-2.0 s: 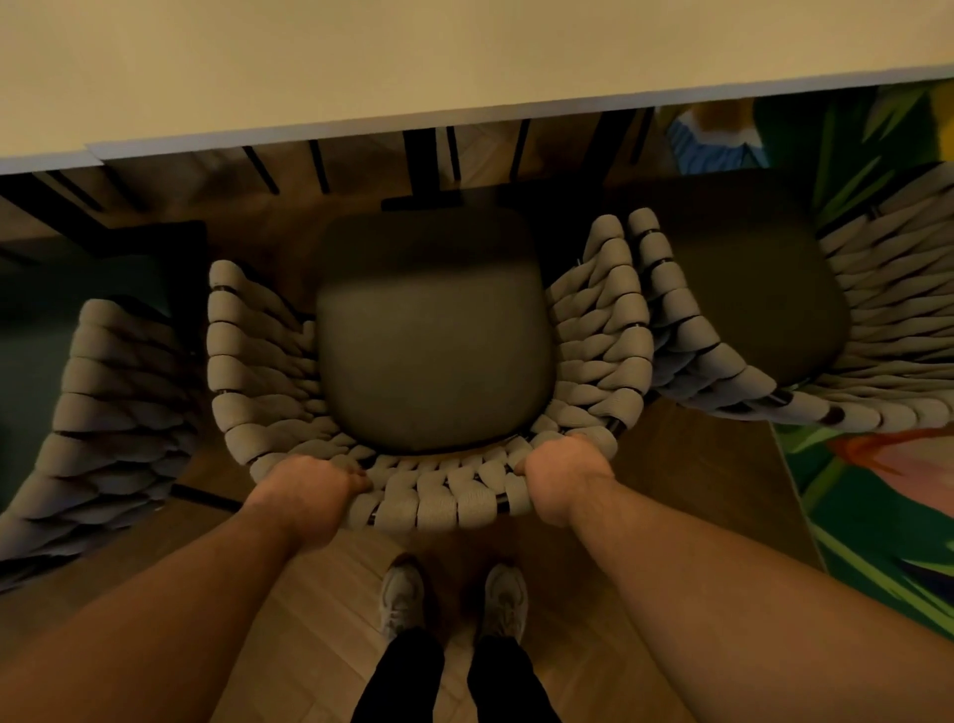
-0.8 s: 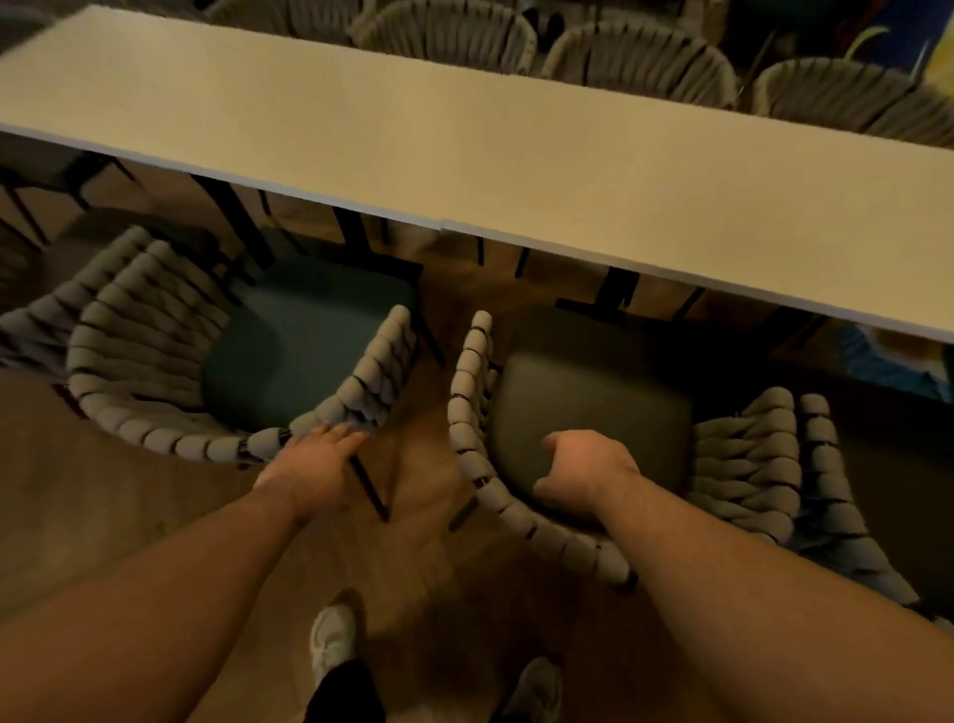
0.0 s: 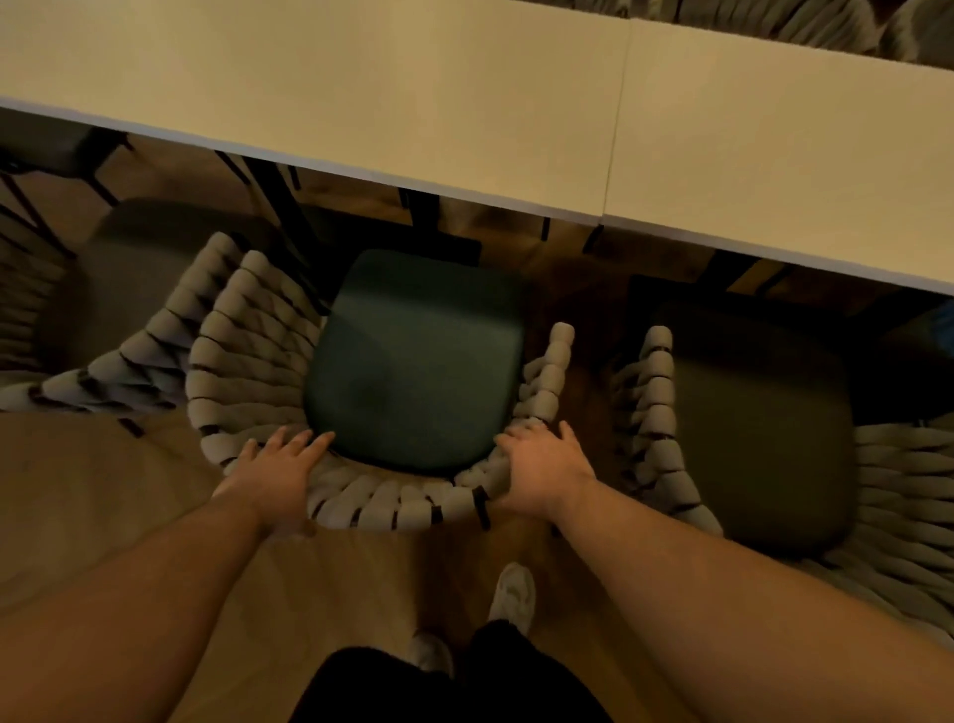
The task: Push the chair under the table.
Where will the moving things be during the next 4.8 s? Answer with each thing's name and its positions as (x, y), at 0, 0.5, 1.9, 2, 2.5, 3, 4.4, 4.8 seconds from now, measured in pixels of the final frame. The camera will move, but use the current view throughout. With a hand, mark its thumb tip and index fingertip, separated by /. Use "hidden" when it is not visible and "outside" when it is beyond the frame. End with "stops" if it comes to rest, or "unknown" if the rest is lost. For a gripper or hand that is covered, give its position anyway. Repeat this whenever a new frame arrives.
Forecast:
woven chair with green seat: (402, 380) (403, 388) (400, 379) (401, 376) (402, 377) (404, 360) stops
woven chair with olive seat: (119, 306) (119, 306) (119, 306) (119, 306) (119, 306) (119, 306) (153, 319) (171, 321)
left hand: (322, 522)/(329, 419) (263, 477)/(308, 453) (258, 466)/(297, 461) (258, 466)/(296, 461) (220, 475)/(264, 454) (13, 446)/(39, 359) outside outside
right hand: (492, 493)/(494, 432) (422, 518)/(424, 477) (419, 501)/(423, 494) (420, 499)/(422, 493) (369, 489)/(387, 477) (241, 432)/(268, 374) (3, 406)/(29, 389) (24, 394)/(43, 390)

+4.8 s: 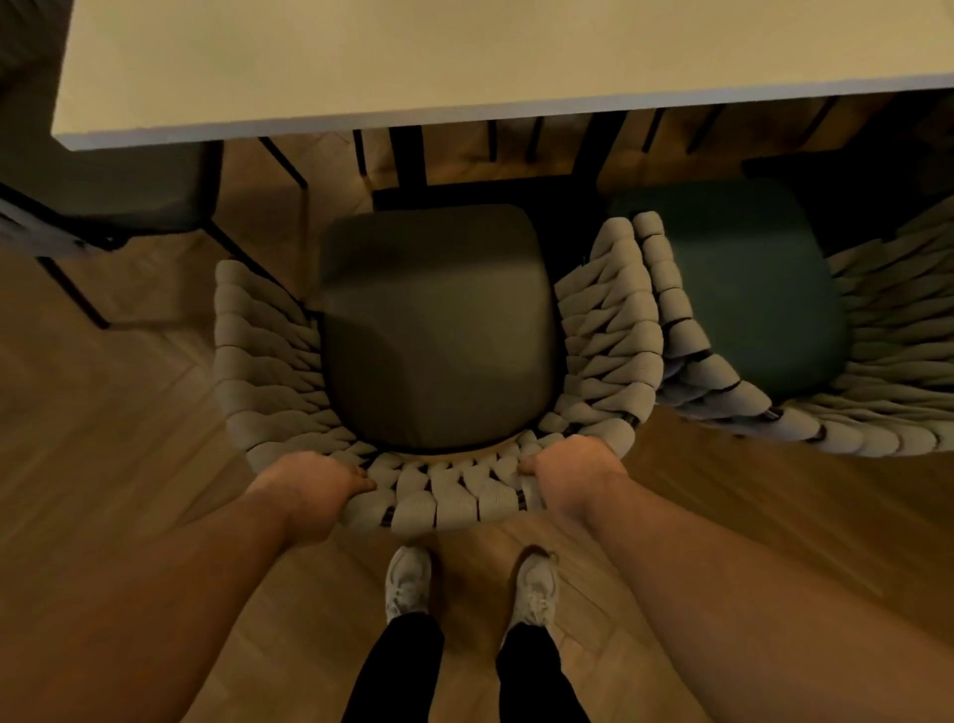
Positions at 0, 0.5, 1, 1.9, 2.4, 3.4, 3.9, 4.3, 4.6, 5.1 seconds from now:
woven chair with olive seat: (440, 355) (441, 357) (440, 354) (149, 181) stops
woven chair with gray-brown seat: (89, 179) (89, 179) (89, 179) (89, 179) (89, 179) (89, 179) (89, 179) (89, 179) (89, 179) (85, 150)
left hand: (336, 494)/(387, 475) (354, 495)/(398, 477) (348, 490)/(392, 475) (264, 522)/(271, 431) outside outside outside outside outside outside
right hand: (551, 473)/(524, 465) (560, 480)/(531, 465) (556, 484)/(528, 469) (479, 436)/(462, 376) (140, 392)/(153, 317) outside outside outside outside outside

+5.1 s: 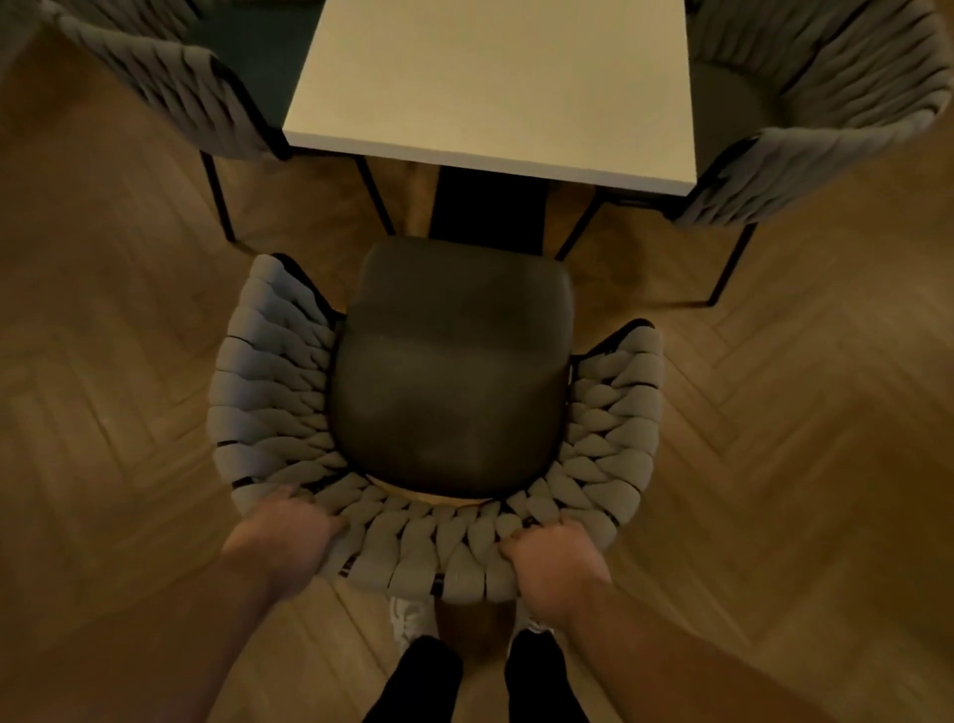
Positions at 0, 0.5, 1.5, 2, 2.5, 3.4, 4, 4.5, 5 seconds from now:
woven chair with gray-brown seat: (444, 395) (461, 339) (462, 333) (450, 333) stops
woven chair with green seat: (231, 67) (231, 67) (231, 67) (231, 67) (231, 67) (231, 67) (231, 67) (231, 67) (240, 37)
left hand: (313, 541)/(344, 522) (365, 447)/(399, 429) (366, 454)/(385, 445) (329, 463)/(335, 389) outside outside outside outside outside
right hand: (528, 570)/(514, 556) (563, 453)/(553, 451) (566, 456)/(552, 445) (507, 418)/(508, 389) (242, 337)/(261, 290) (65, 91)/(96, 52) (20, 0)/outside outside outside

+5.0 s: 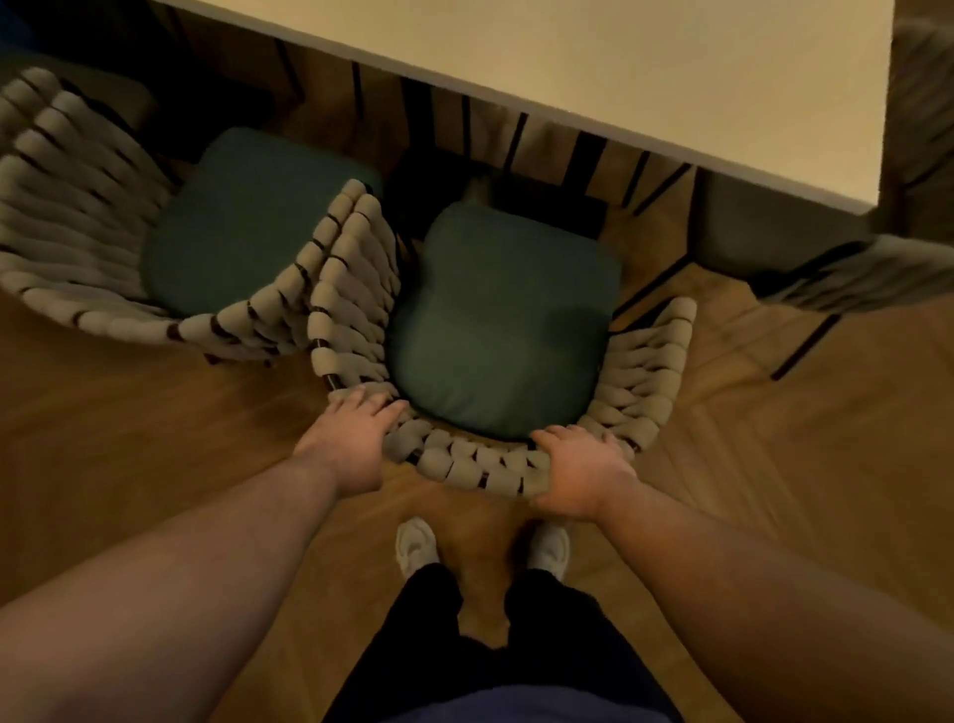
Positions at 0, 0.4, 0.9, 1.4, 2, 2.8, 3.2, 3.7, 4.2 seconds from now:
woven chair with green seat: (499, 340) (498, 345) (501, 333) (522, 322) (517, 321) (524, 304) stops
woven chair with green seat: (216, 231) (216, 231) (216, 231) (216, 231) (216, 231) (216, 231) (216, 231) (216, 231) (228, 248)
left hand: (374, 467)/(404, 392) (388, 481)/(420, 413) (419, 426)/(444, 423) (457, 403)/(479, 399) (451, 397)/(468, 390) (373, 407)/(401, 351) (150, 388)/(158, 312) (1, 319)/(37, 246) (51, 313)/(106, 263)
right hand: (531, 491)/(531, 425) (507, 511)/(516, 449) (548, 465)/(533, 448) (578, 433)/(569, 419) (571, 426)/(564, 413) (518, 403)/(524, 390) (329, 353)/(342, 316) (159, 321)/(184, 291) (164, 338)/(209, 299)

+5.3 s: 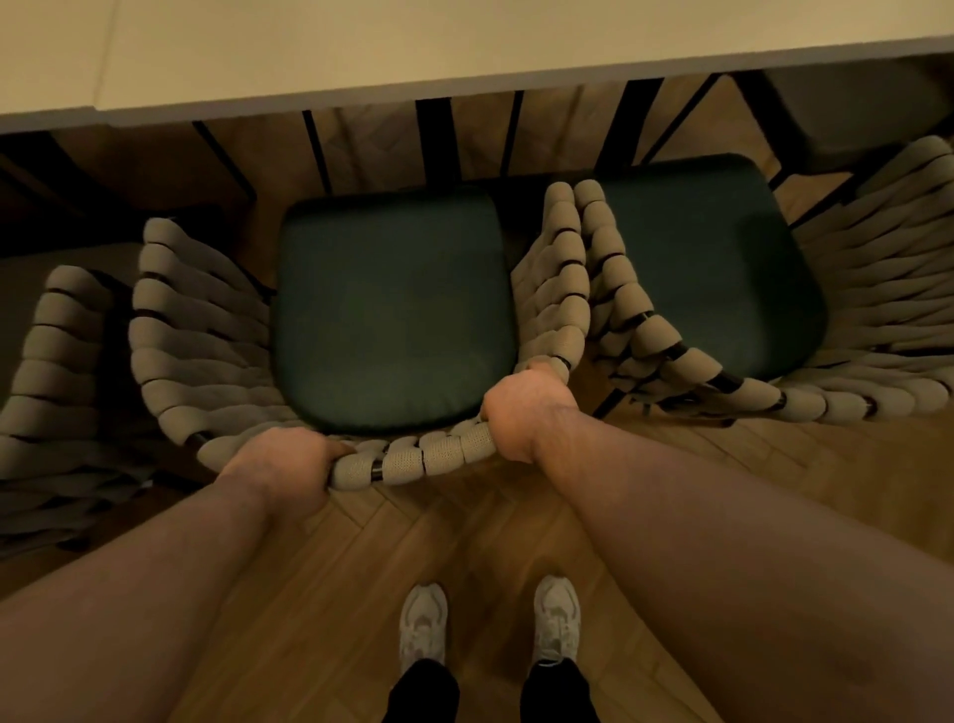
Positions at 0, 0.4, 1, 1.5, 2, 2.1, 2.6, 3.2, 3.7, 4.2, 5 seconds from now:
woven chair with olive seat: (52, 373) (52, 373) (52, 373) (52, 373) (52, 373) (52, 373) (52, 373) (52, 373) (8, 415) outside outside
left hand: (334, 476)/(368, 444) (338, 493)/(370, 465) (326, 483)/(358, 462) (311, 502)/(342, 446) (76, 721)/(83, 574) outside outside outside outside outside outside
right hand: (505, 431)/(500, 425) (508, 440)/(506, 436) (498, 435)/(502, 429) (498, 454)/(485, 419) (371, 514)/(370, 441) (295, 541)/(291, 456) outside outside outside outside outside

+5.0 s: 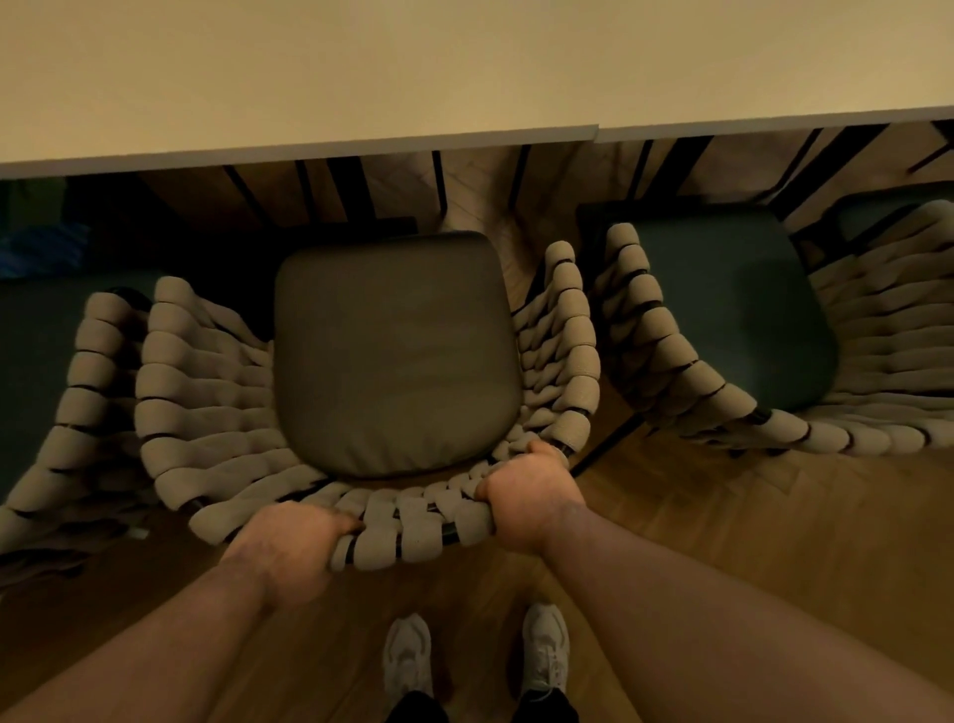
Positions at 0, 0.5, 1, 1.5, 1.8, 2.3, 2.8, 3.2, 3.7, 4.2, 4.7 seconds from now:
woven chair with olive seat: (388, 385) (393, 380) (399, 379) (411, 367) stops
woven chair with green seat: (52, 402) (52, 402) (52, 402) (52, 402) (52, 402) (52, 402) (52, 402) (44, 436) (51, 434) (70, 420) (75, 420)
left hand: (342, 552)/(374, 525) (363, 551)/(384, 523) (367, 545)/(389, 519) (295, 606)/(294, 501) outside outside outside outside outside outside outside
right hand: (497, 512)/(494, 507) (511, 505)/(503, 501) (515, 504)/(502, 488) (476, 506)/(479, 471) (312, 543)/(286, 443) outside outside outside outside outside outside

